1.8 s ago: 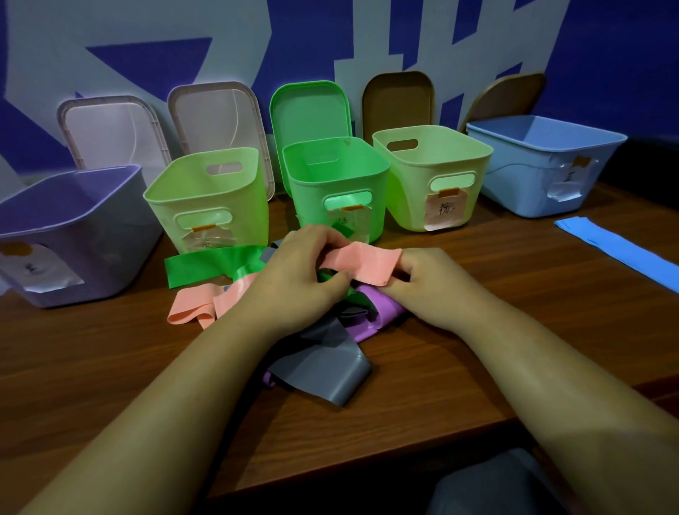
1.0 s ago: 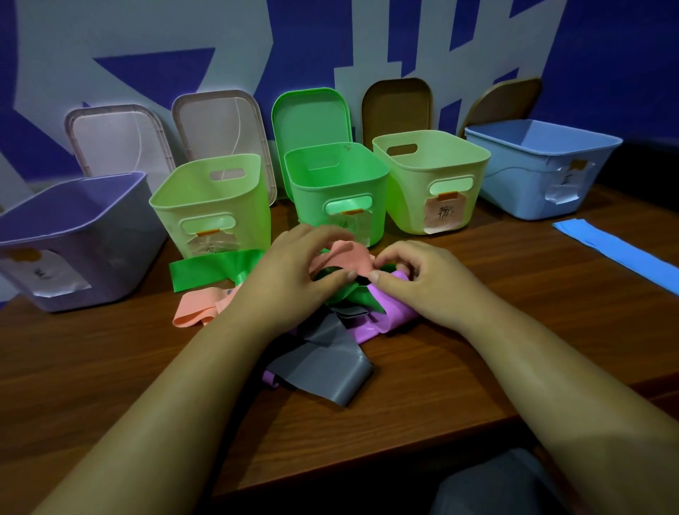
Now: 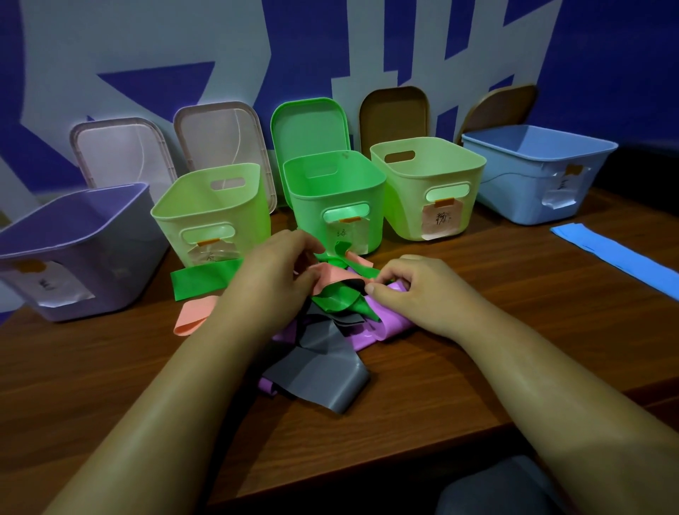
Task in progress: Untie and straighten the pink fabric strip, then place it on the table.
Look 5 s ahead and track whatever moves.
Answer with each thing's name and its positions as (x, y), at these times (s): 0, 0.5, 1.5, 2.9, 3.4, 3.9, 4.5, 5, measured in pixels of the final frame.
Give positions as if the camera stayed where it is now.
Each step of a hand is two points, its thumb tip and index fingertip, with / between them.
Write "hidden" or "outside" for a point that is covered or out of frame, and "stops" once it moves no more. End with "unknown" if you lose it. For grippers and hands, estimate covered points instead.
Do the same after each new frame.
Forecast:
pink fabric strip: (329, 276) (313, 254) (384, 158) (339, 276) (382, 191) (407, 114) (455, 163) (551, 293)
left hand: (318, 268)/(321, 248) (329, 199)/(342, 193) (381, 59)/(397, 60) (367, 231)/(379, 230) (373, 79)/(395, 85) outside outside/(409, 14) (472, 195)/(471, 188)
right hand: (367, 286)/(376, 291) (378, 260)/(405, 275) (407, 257)/(405, 276) (415, 251)/(424, 275) (382, 247)/(379, 257) (391, 238)/(388, 231) (472, 273)/(464, 294) (610, 375)/(598, 398)

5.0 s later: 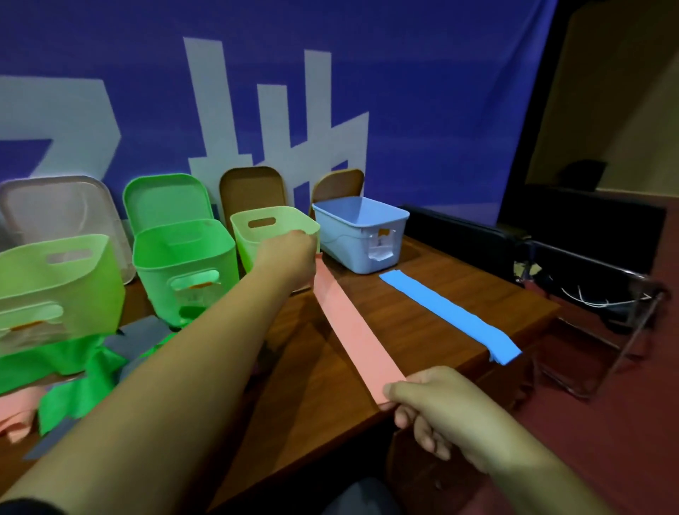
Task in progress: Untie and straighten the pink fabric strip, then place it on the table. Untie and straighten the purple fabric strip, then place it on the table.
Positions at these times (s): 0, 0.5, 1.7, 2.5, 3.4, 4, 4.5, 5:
pink fabric strip: (355, 331) (353, 352) (331, 355) stops
purple fabric strip: (218, 356) (218, 356) (218, 356) (180, 297) (81, 338) (84, 352) (84, 370) (76, 382)
left hand: (306, 257)/(307, 252) (301, 299)/(298, 291) (141, 333)/(150, 330) (153, 379)/(154, 359) (133, 347)/(102, 323) (103, 353)/(99, 339) (87, 355)/(82, 373) (73, 374)/(65, 389)
right hand: (389, 388)/(386, 409) (390, 393)/(390, 418) (213, 342)/(233, 338) (220, 265)/(215, 268) (131, 299)/(123, 298) (134, 327)/(130, 327) (123, 356)/(125, 356) (112, 379)/(131, 384)

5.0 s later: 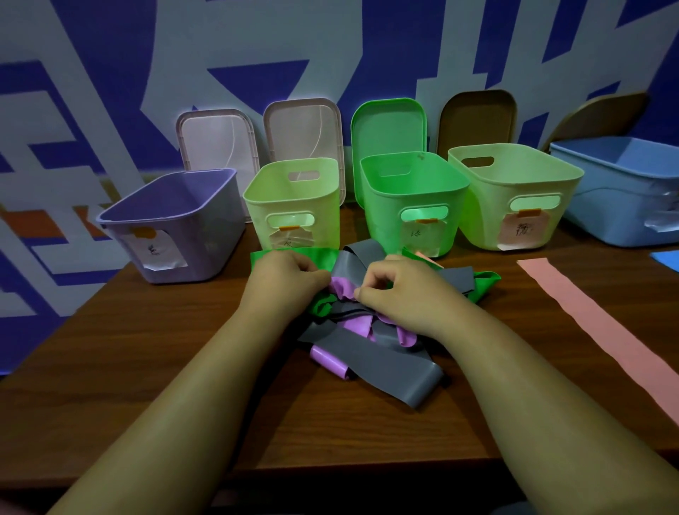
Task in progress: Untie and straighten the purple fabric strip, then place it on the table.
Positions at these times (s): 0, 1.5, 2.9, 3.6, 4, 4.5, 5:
purple fabric strip: (343, 287) (369, 267) (367, 287) (323, 188) (327, 175) (329, 199) (290, 166)
left hand: (323, 277)/(317, 288) (339, 289)/(340, 289) (328, 269)/(342, 261) (303, 138)/(336, 117) (298, 93)/(324, 63) (290, 95)/(318, 65) (280, 24)/outside
right hand: (356, 291)/(371, 301) (395, 244)/(388, 256) (408, 226)/(404, 247) (388, 247)/(389, 270) (390, 250)/(383, 265) (384, 218)/(379, 235) (317, 23)/(311, 35)

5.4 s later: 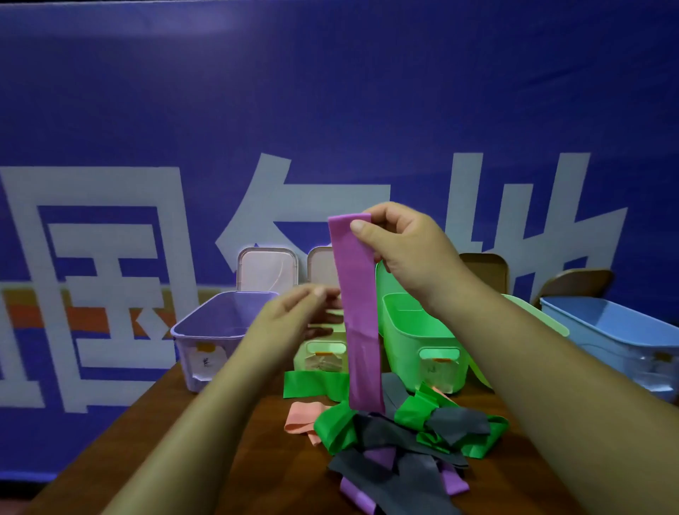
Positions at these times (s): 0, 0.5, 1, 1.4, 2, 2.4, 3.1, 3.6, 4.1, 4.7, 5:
purple fabric strip: (361, 316) (349, 320) (332, 349) (270, 397) (160, 475) (148, 490) (157, 498) stops
purple fabric strip: (359, 495) (359, 495) (359, 495) (359, 495) (359, 495) (359, 495) (359, 495) (359, 495) (359, 495) (371, 467) (373, 423)
gray fabric strip: (403, 487) (403, 487) (403, 487) (403, 487) (403, 487) (403, 487) (403, 487) (403, 487) (403, 487) (413, 478) (399, 425)
left hand: (320, 292)/(341, 294) (347, 364)/(360, 365) (339, 394)/(346, 377) (258, 468)/(262, 453) outside outside (187, 480)/(185, 493) (396, 421)/(403, 409) (382, 422)/(392, 422) (391, 421)/(393, 415) (358, 364)/(359, 366)
right hand: (359, 224)/(355, 228) (354, 223)/(351, 230) (342, 238)/(341, 243) (302, 291)/(303, 297) (219, 371)/(223, 371) (207, 385)/(214, 384) (237, 384)/(236, 391) (425, 384)/(426, 387) (419, 395)/(419, 404) (418, 409)/(418, 417) (414, 401)/(415, 411)

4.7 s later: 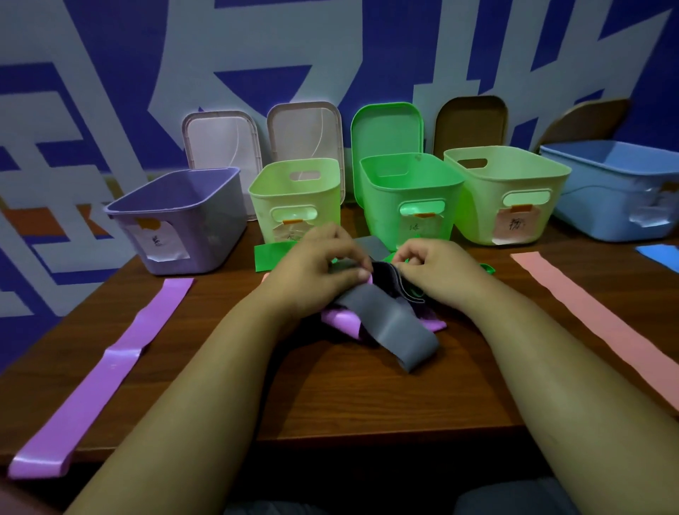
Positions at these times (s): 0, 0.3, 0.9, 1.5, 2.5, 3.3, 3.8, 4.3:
purple fabric strip: (344, 316) (343, 275) (343, 264) (349, 257) (369, 274) (371, 275) (368, 262) (371, 249)
gray fabric strip: (389, 322) (373, 275) (387, 302) (388, 336) stops
left hand: (366, 275)/(368, 269) (325, 219)/(325, 220) (338, 221)/(320, 231) (326, 201)/(311, 222) (371, 266)/(365, 267) (365, 282)/(361, 280) (346, 259)/(350, 245) (322, 233)/(328, 237)
right hand: (397, 264)/(397, 271) (392, 255)/(393, 265) (382, 291)/(389, 288) (368, 262)/(390, 278) (374, 263)/(370, 273) (370, 273)/(373, 278) (388, 261)/(392, 265) (425, 243)/(436, 255)

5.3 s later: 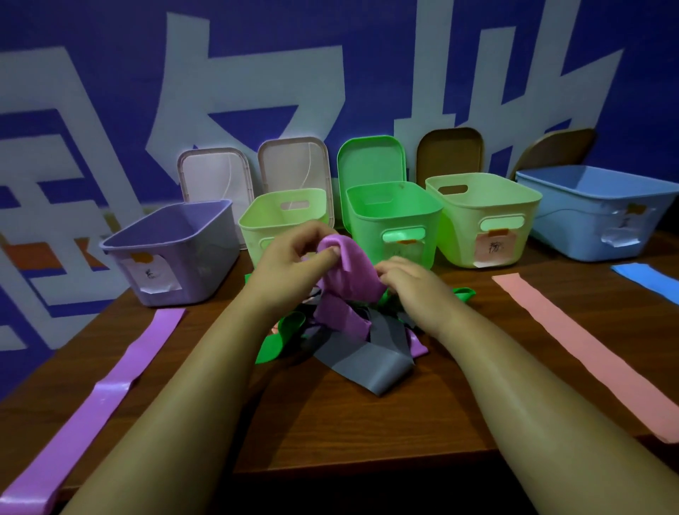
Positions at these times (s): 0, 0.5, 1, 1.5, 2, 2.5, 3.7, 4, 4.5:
purple fabric strip: (348, 271) (350, 231) (348, 252) (347, 280) (353, 288) (355, 263) (361, 193) (350, 196) (354, 190)
left hand: (333, 251)/(338, 252) (352, 173)/(350, 177) (308, 202)/(312, 201) (335, 230)/(332, 235) (342, 262)/(334, 280) (337, 218)/(335, 224) (345, 58)/(354, 51) (316, 64)/(325, 60) (318, 59)/(325, 58)
right hand: (379, 271)/(362, 283) (370, 275)/(376, 285) (382, 262)/(389, 281) (396, 263)/(366, 260) (375, 263)/(376, 275) (374, 267)/(373, 274) (363, 269)/(366, 273) (360, 276)/(358, 267) (373, 260)/(363, 252)

